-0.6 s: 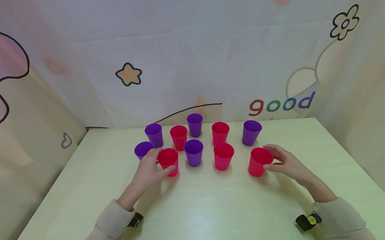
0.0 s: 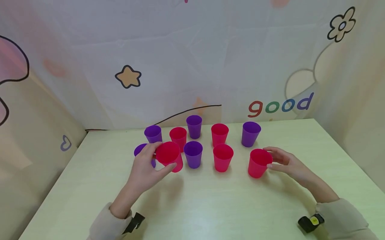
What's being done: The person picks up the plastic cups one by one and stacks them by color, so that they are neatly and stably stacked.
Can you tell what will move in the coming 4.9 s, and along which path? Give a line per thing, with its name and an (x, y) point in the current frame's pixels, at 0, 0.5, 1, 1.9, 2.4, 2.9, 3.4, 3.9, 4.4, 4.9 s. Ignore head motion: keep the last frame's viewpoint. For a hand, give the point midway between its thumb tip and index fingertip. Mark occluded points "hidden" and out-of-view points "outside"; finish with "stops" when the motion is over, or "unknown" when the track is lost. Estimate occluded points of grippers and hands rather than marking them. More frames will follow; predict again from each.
red plastic cup: (169, 157) (186, 148) (206, 142) (239, 142) (250, 141) (260, 145) (262, 148) (262, 151) (262, 153) (262, 156)
left hand: (174, 152) (190, 144) (207, 138) (237, 136) (248, 136) (257, 139) (259, 142) (259, 146) (259, 148) (259, 150)

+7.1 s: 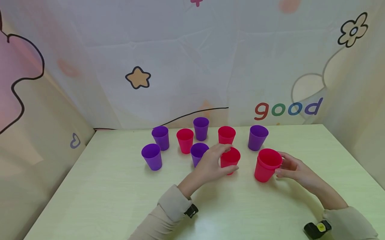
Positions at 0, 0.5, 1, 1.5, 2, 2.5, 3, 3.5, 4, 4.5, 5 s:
red plastic cup: (230, 160) (230, 160) (230, 160) (230, 160) (231, 160) (232, 159) (233, 157) (235, 154) (240, 149) (249, 145) (256, 142)

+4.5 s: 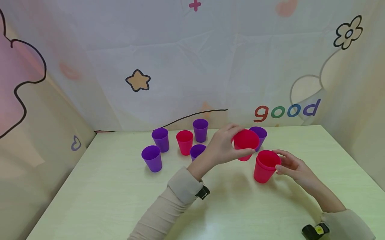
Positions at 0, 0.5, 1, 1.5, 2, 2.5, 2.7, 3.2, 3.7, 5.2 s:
red plastic cup: (245, 144) (252, 140) (258, 141) (264, 142) (269, 145) (270, 147) (269, 149) (269, 151) (269, 155) (269, 159)
left hand: (248, 139) (254, 135) (258, 135) (264, 136) (269, 137) (270, 139) (268, 141) (268, 144) (268, 147) (255, 152)

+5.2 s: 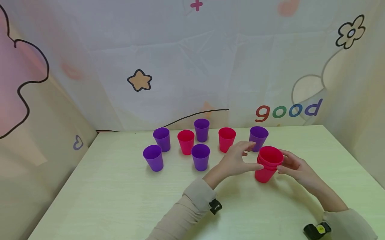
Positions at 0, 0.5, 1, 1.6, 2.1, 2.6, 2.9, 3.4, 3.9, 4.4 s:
left hand: (257, 152) (238, 144) (215, 137) (196, 132) (188, 131) (188, 133) (188, 134) (188, 135) (188, 134) (188, 130)

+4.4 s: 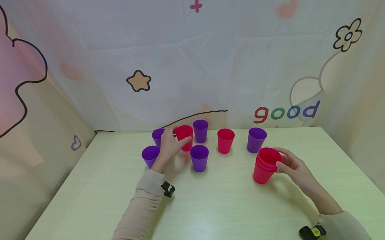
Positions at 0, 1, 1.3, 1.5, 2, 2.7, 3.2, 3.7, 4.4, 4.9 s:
red plastic cup: (185, 137) (190, 131) (194, 130) (199, 131) (214, 132) (236, 136) (250, 136) (258, 138) (264, 141) (266, 145)
left hand: (187, 131) (192, 125) (196, 125) (200, 126) (214, 128) (234, 131) (246, 131) (254, 132) (260, 133) (261, 137)

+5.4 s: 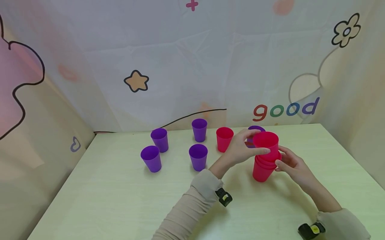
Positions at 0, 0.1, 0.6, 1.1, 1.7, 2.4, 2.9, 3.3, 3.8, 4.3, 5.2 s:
red plastic cup: (266, 146) (267, 147) (269, 150) (269, 152) stops
left hand: (261, 139) (262, 139) (265, 143) (263, 146) (263, 147) (255, 146) (233, 136) (227, 131) (224, 131) (225, 132) (227, 130)

